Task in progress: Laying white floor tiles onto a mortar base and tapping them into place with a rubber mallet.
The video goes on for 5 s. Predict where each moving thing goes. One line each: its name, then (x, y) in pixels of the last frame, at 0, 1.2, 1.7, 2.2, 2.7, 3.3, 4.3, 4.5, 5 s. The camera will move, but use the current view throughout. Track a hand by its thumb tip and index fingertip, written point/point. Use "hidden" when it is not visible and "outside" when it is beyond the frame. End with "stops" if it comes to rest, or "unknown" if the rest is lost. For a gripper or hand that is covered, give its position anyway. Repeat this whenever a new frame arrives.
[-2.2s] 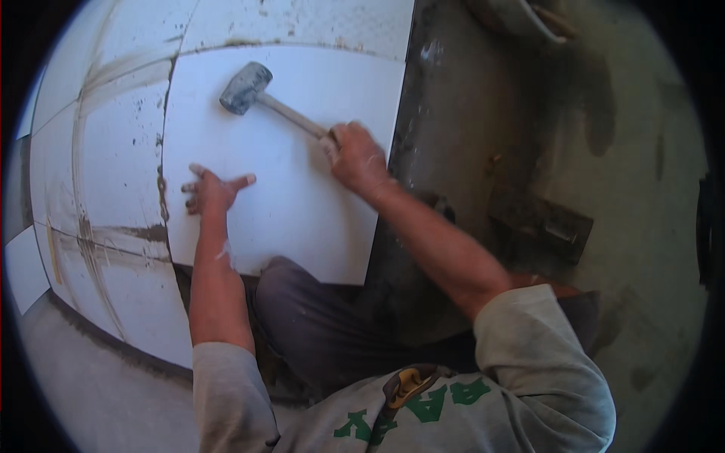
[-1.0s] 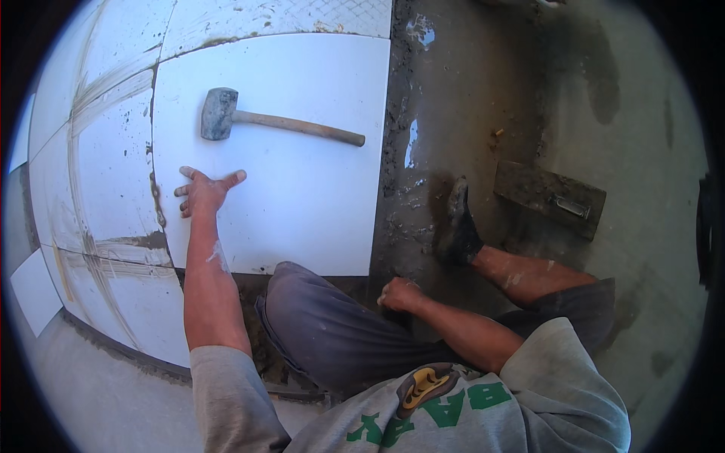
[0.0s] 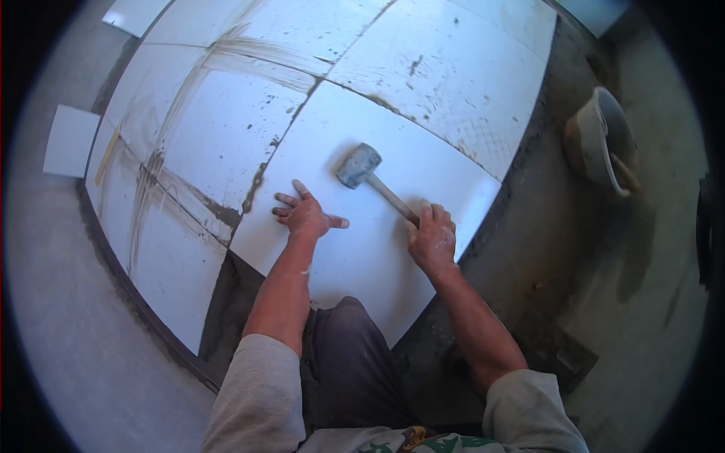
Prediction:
rubber mallet with wooden handle: (379, 186) (362, 160) (362, 139) (421, 100) (365, 114) (372, 163) (424, 268) (434, 264) (429, 277)
right hand: (411, 228)/(424, 208) (378, 198)/(387, 214) (375, 178)/(384, 200) (386, 151)/(384, 175) (373, 160)/(381, 182) (380, 200)/(391, 215) (426, 292)/(428, 287) (435, 292)/(434, 288) (434, 302)/(439, 310)

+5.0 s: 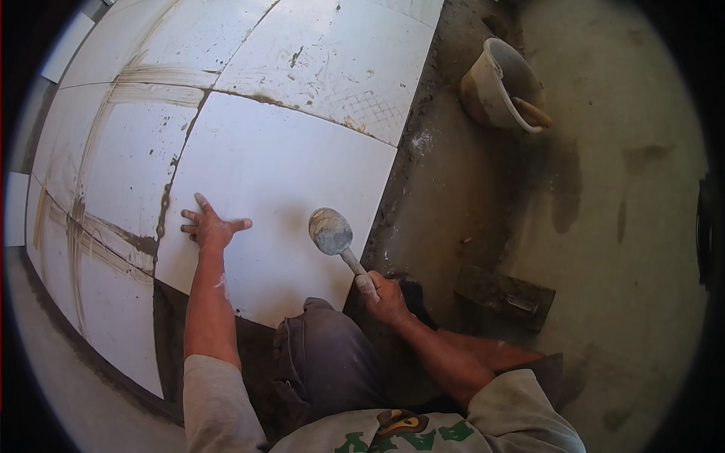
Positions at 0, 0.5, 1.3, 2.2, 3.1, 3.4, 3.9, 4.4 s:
rubber mallet with wooden handle: (347, 256) (367, 202) (316, 271) (280, 281) (295, 262) (279, 234) stops
left hand: (247, 226)/(196, 195) (253, 310)/(241, 303) (322, 383)/(319, 380) (315, 391)/(310, 388) (266, 375)/(259, 374) (227, 341)/(206, 330) (187, 262)/(163, 260) (181, 264)/(158, 269)
right hand: (357, 278)/(367, 286) (410, 223)/(431, 217) (349, 276)/(367, 269) (319, 284)/(336, 273) (325, 271)/(341, 261) (316, 243)/(334, 237) stops

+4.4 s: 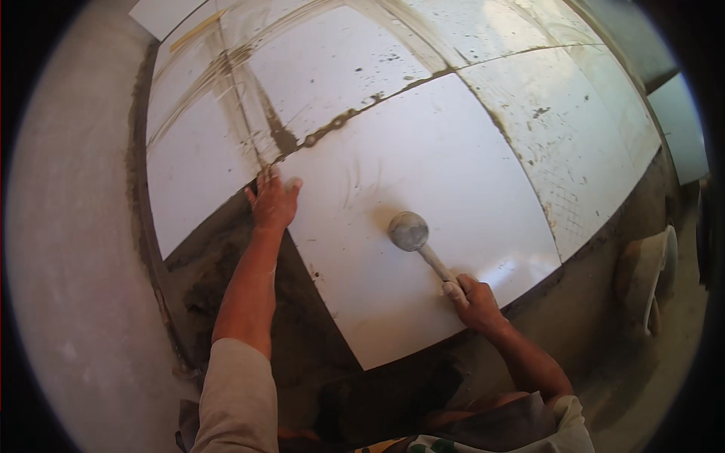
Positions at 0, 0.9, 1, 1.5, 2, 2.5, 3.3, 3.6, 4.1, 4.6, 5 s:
rubber mallet with wooden handle: (426, 251) (431, 234) stops
left hand: (299, 183)/(273, 167) (297, 185)/(271, 170) (296, 186)/(270, 170) (393, 178)/(381, 150) (398, 177)/(391, 145) (397, 177)/(390, 146) (394, 175)/(387, 144) (396, 174)/(390, 144) (400, 177)/(392, 146) (400, 177)/(391, 146) (393, 176)/(388, 144)
right hand: (446, 287)/(459, 294) (439, 96)/(447, 73) (440, 96)/(447, 73) (435, 92)/(438, 71) (450, 111)/(467, 90) (455, 139)/(465, 115) (500, 182)/(515, 161) (496, 180)/(512, 158) (467, 90)/(474, 68) (464, 84)/(466, 65) (463, 186)/(474, 158)

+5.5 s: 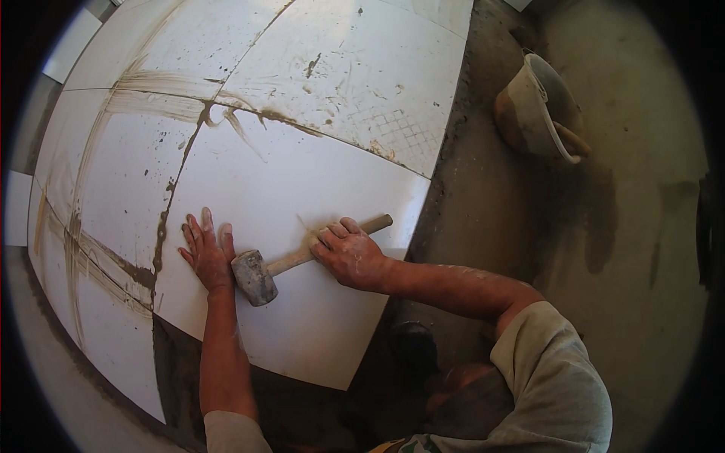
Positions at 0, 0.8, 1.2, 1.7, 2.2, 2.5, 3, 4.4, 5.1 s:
rubber mallet with wooden handle: (285, 263) (315, 276) (330, 284) (332, 293) (404, 273) (402, 294) (347, 232) (280, 175) (292, 201)
left hand: (226, 228)/(204, 209) (242, 246)/(213, 234) (251, 242)/(218, 231) (254, 239)/(221, 230) unknown
right hand: (324, 263)/(322, 249) (348, 297)/(363, 293) (359, 303)/(375, 298) (357, 306)/(371, 298) (437, 291)/(452, 293) (440, 304)/(460, 302) (383, 251)/(404, 254) (319, 195)/(336, 196) (278, 169)/(264, 153)

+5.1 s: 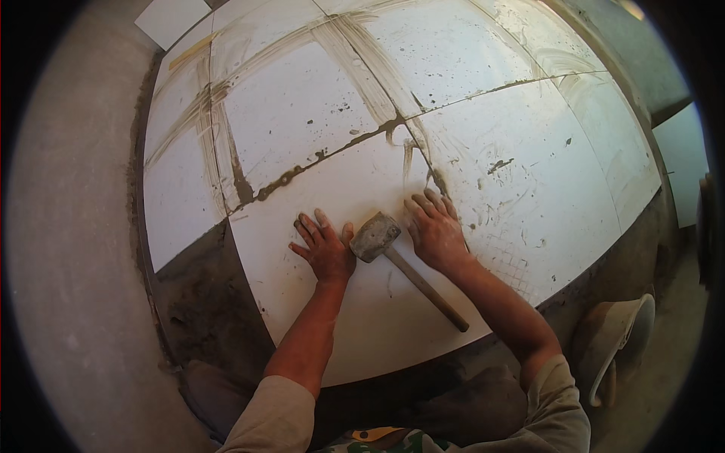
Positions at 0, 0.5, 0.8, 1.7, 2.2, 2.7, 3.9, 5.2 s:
right hand: (410, 224)/(411, 201) (377, 151)/(378, 125) (380, 159)/(382, 132) (394, 165)/(403, 134) (383, 136)/(394, 108) (380, 140)/(389, 114) (248, 231)/(233, 210) (406, 188)/(411, 162)

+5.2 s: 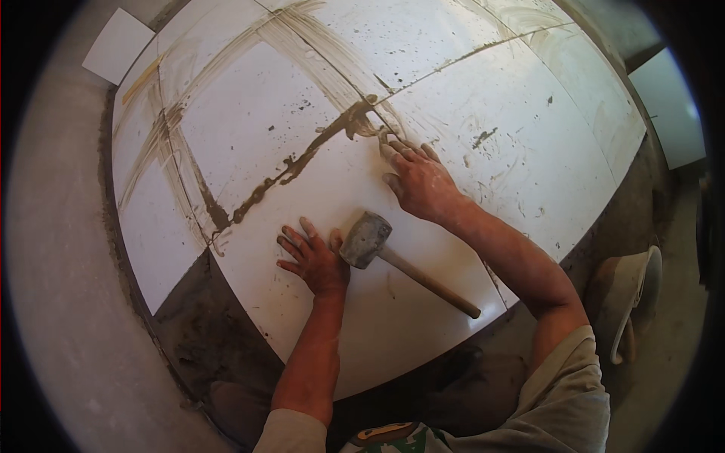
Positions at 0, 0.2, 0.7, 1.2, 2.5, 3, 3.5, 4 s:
rubber mallet with wooden handle: (395, 260) (395, 260) (440, 216) (455, 150) (448, 137) (446, 93) (441, 122) (458, 91)
left hand: (333, 234)/(301, 220) (331, 233)/(299, 219) (400, 212)/(386, 181) (444, 194)/(423, 163) stops
right hand: (389, 181)/(388, 150) (419, 277)/(425, 248) (466, 262)/(474, 255) (481, 207)/(480, 217) (473, 181)/(480, 191) (476, 168)/(483, 177) (467, 175)/(478, 184) (481, 166)/(487, 177)

